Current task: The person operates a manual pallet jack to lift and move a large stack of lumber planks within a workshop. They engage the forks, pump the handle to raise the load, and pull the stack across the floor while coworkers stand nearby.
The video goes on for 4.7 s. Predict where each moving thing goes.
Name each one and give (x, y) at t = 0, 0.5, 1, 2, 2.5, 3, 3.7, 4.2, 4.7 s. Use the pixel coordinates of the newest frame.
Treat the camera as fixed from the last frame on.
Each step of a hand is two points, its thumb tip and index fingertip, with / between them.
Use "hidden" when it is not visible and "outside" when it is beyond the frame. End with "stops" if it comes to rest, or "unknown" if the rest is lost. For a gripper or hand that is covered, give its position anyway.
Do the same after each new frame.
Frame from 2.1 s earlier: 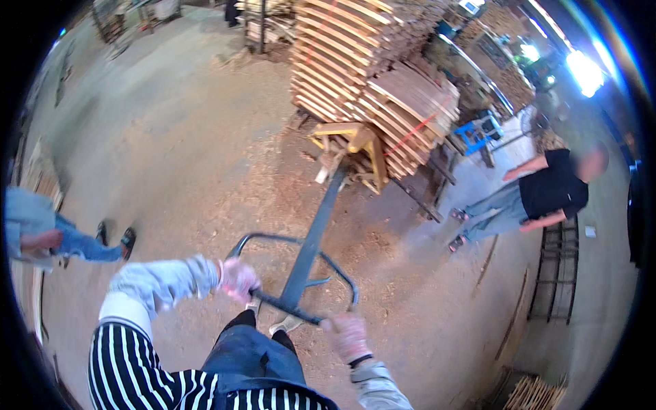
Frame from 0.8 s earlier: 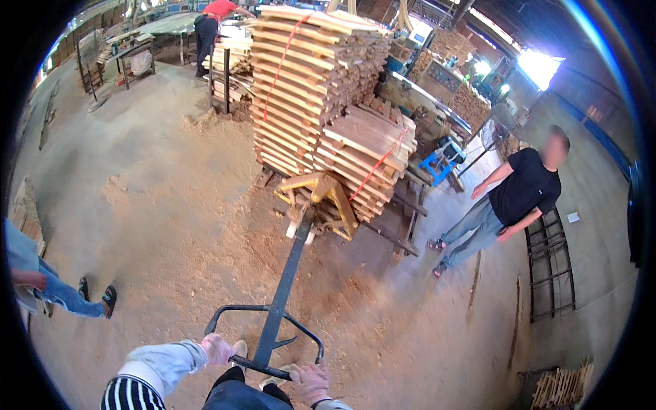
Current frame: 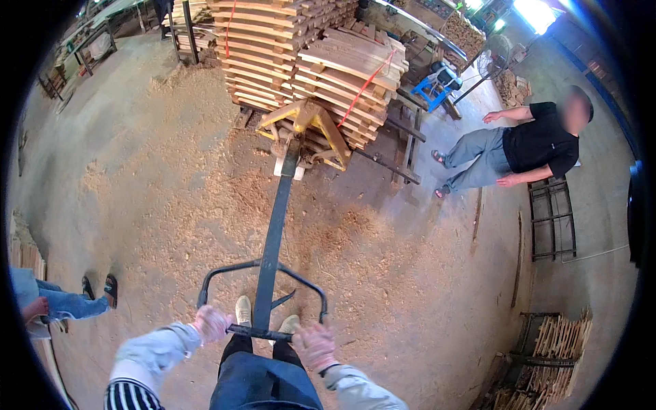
yellow pallet jack with black handle: (293, 151) (288, 157) (291, 151) (296, 143) (287, 154) (309, 152) (305, 148) (297, 147) (311, 141)
left hand: (224, 324)/(220, 322) (226, 307)/(230, 294) (236, 330)/(235, 322) (234, 318)/(230, 309) (251, 331)/(250, 330) (199, 309)/(205, 306) (210, 250)/(203, 211) (276, 173)/(258, 149) (224, 279)/(187, 262)
right hand: (296, 335)/(296, 326) (323, 308)/(321, 301) (308, 321)/(314, 322) (316, 306)/(318, 303) (300, 325)/(303, 320) (370, 266)/(378, 248) (381, 172)/(365, 173) (366, 145)/(352, 148) (360, 237)/(348, 251)

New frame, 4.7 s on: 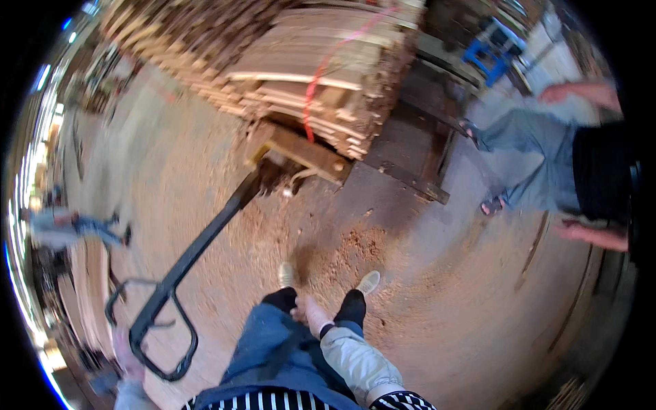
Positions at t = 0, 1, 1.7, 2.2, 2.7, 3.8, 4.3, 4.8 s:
yellow pallet jack with black handle: (254, 181) (183, 232) (175, 249) (163, 251) (237, 207) (199, 237) (164, 263) (218, 215)
left hand: (134, 338)/(122, 325) (185, 349)/(186, 348) (184, 338)/(182, 337) (169, 335)/(168, 328) (219, 340)/(217, 340) (191, 345)/(192, 339) (157, 325)/(158, 318) (178, 324)/(181, 318)
right hand: (306, 294)/(294, 303) (222, 370)/(229, 363) (212, 366)/(216, 361) (197, 351)/(207, 350) (242, 354)/(248, 353) (239, 256)/(248, 248) (190, 356)/(196, 357) (204, 354)/(214, 350)

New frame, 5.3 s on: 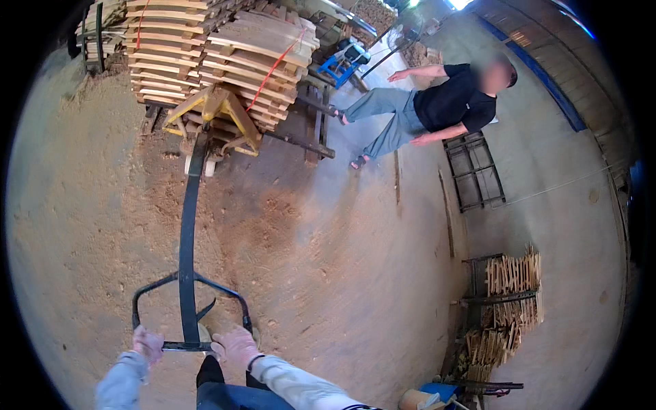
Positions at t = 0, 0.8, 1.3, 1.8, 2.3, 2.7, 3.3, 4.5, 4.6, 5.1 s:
yellow pallet jack with black handle: (202, 141) (205, 149) (206, 159) (213, 162) (221, 161) (227, 172) (230, 184) (223, 168) (228, 168) (225, 175)
strapped stack of lumber planks on a metal rack: (215, 56) (224, 51) (219, 55) (228, 49) (243, 47) (243, 49) (242, 79) (239, 37) (239, 45) (240, 48)
left hand: (161, 348)/(157, 347) (171, 349)/(166, 352) (192, 342)/(190, 343) (199, 338)/(198, 335) (209, 335)/(207, 333) (217, 332)/(215, 328) (220, 331)/(219, 327) (230, 361)/(228, 360) (230, 358)/(226, 358) (237, 365)/(236, 365)
right hand: (214, 347)/(222, 344) (224, 350)/(227, 338) (246, 337)/(255, 325) (258, 327)/(264, 316) (267, 322)/(272, 313) (273, 317)/(278, 307) (274, 314)/(278, 305) (295, 342)/(298, 331) (296, 343)/(299, 333) (298, 348)/(301, 334)

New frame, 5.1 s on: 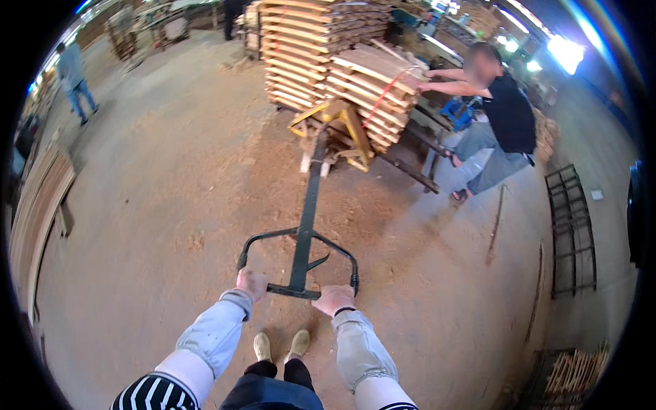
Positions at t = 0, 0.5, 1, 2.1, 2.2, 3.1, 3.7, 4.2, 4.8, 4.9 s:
yellow pallet jack with black handle: (321, 143) (322, 135) (326, 130) (343, 96) (343, 87) (331, 82) (340, 84) (341, 82) (366, 83) (362, 83)
strapped stack of lumber planks on a metal rack: (340, 64) (338, 49) (341, 44) (365, 41) (367, 36) (361, 23) (367, 22) (375, 21) (402, 33) (394, 28)
left hand: (258, 289)/(258, 289) (262, 291)/(261, 292) (265, 304)/(263, 305) (290, 271)/(289, 272) (293, 261)/(291, 262) (328, 272)/(326, 274) (354, 274)/(353, 278) (366, 271)/(365, 277) (399, 280)/(397, 281) (395, 284)/(393, 284)
right hand: (313, 300)/(325, 296) (319, 307)/(329, 301) (338, 314)/(346, 306) (375, 266)/(378, 264) (378, 255)/(381, 254) (403, 248)/(401, 245) (428, 246)/(427, 241) (436, 242)/(433, 238) (458, 238)/(454, 237) (457, 241)/(452, 238)

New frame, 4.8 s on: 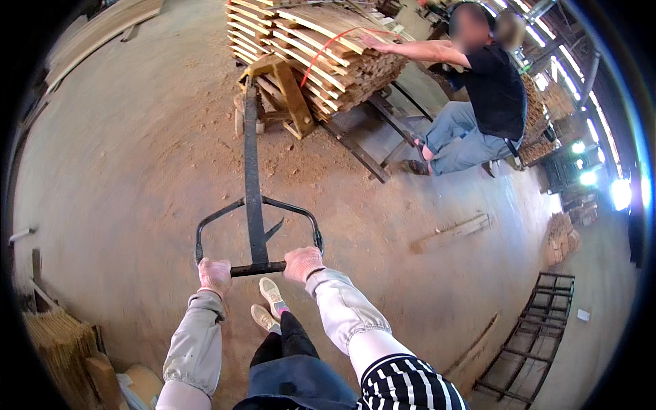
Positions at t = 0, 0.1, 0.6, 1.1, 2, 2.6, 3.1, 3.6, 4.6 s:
yellow pallet jack with black handle: (251, 98) (245, 98) (239, 100) (258, 99) (273, 99) (242, 90) (216, 96) (213, 102) (224, 102)
strapped stack of lumber planks on a metal rack: (313, 46) (302, 41) (292, 36) (318, 55) (319, 37) (285, 38) (252, 28) (240, 42) (277, 44)
left hand: (224, 274)/(223, 274) (221, 276)/(221, 275) (224, 277)/(223, 278) (225, 282)/(225, 278) (235, 281)/(234, 282) (234, 277)/(233, 279) (230, 280)/(231, 288) (239, 258)/(245, 267) (266, 282)/(267, 279)
right hand: (290, 268)/(294, 265) (287, 269)/(291, 265) (293, 269)/(295, 266) (295, 270)/(297, 269) (300, 270)/(302, 268) (302, 255)/(305, 255) (310, 252)/(313, 248) (323, 236)/(329, 230) (329, 241)/(330, 241)

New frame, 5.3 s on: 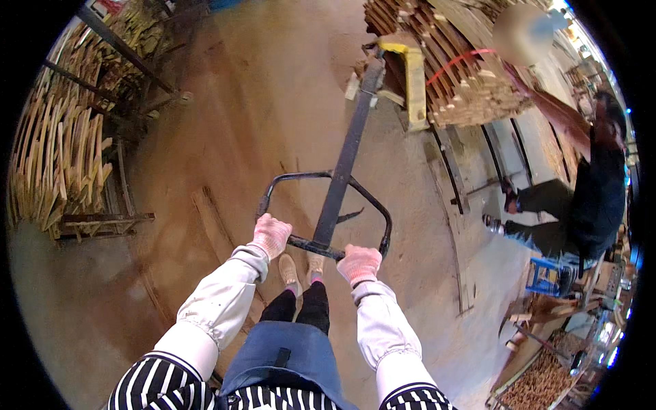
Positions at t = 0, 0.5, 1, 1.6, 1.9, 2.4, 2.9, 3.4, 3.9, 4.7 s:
yellow pallet jack with black handle: (374, 74) (377, 89) (378, 104) (365, 145) (364, 164) (360, 199) (354, 239) (365, 273) (375, 295) (392, 355)
strapped stack of lumber planks on a metal rack: (451, 59) (455, 80) (460, 76) (450, 119) (448, 127) (448, 148) (450, 160) (463, 226) (484, 249) (487, 328)
left hand: (279, 234)/(279, 236) (274, 256)/(277, 254) (287, 273)/(287, 271) (280, 305)/(281, 303) (285, 325)/(285, 324) (296, 361)/(296, 358) (300, 385)/(301, 384) (310, 389)/(309, 394) (308, 395)/(307, 400) outside
right hand: (342, 257)/(348, 257) (346, 276)/(347, 276) (354, 291)/(357, 289) (345, 322)/(347, 318) (346, 340)/(349, 338) (354, 366)/(356, 363) (356, 388)/(360, 384) (364, 398)/(368, 395) (368, 406)/(372, 402) outside

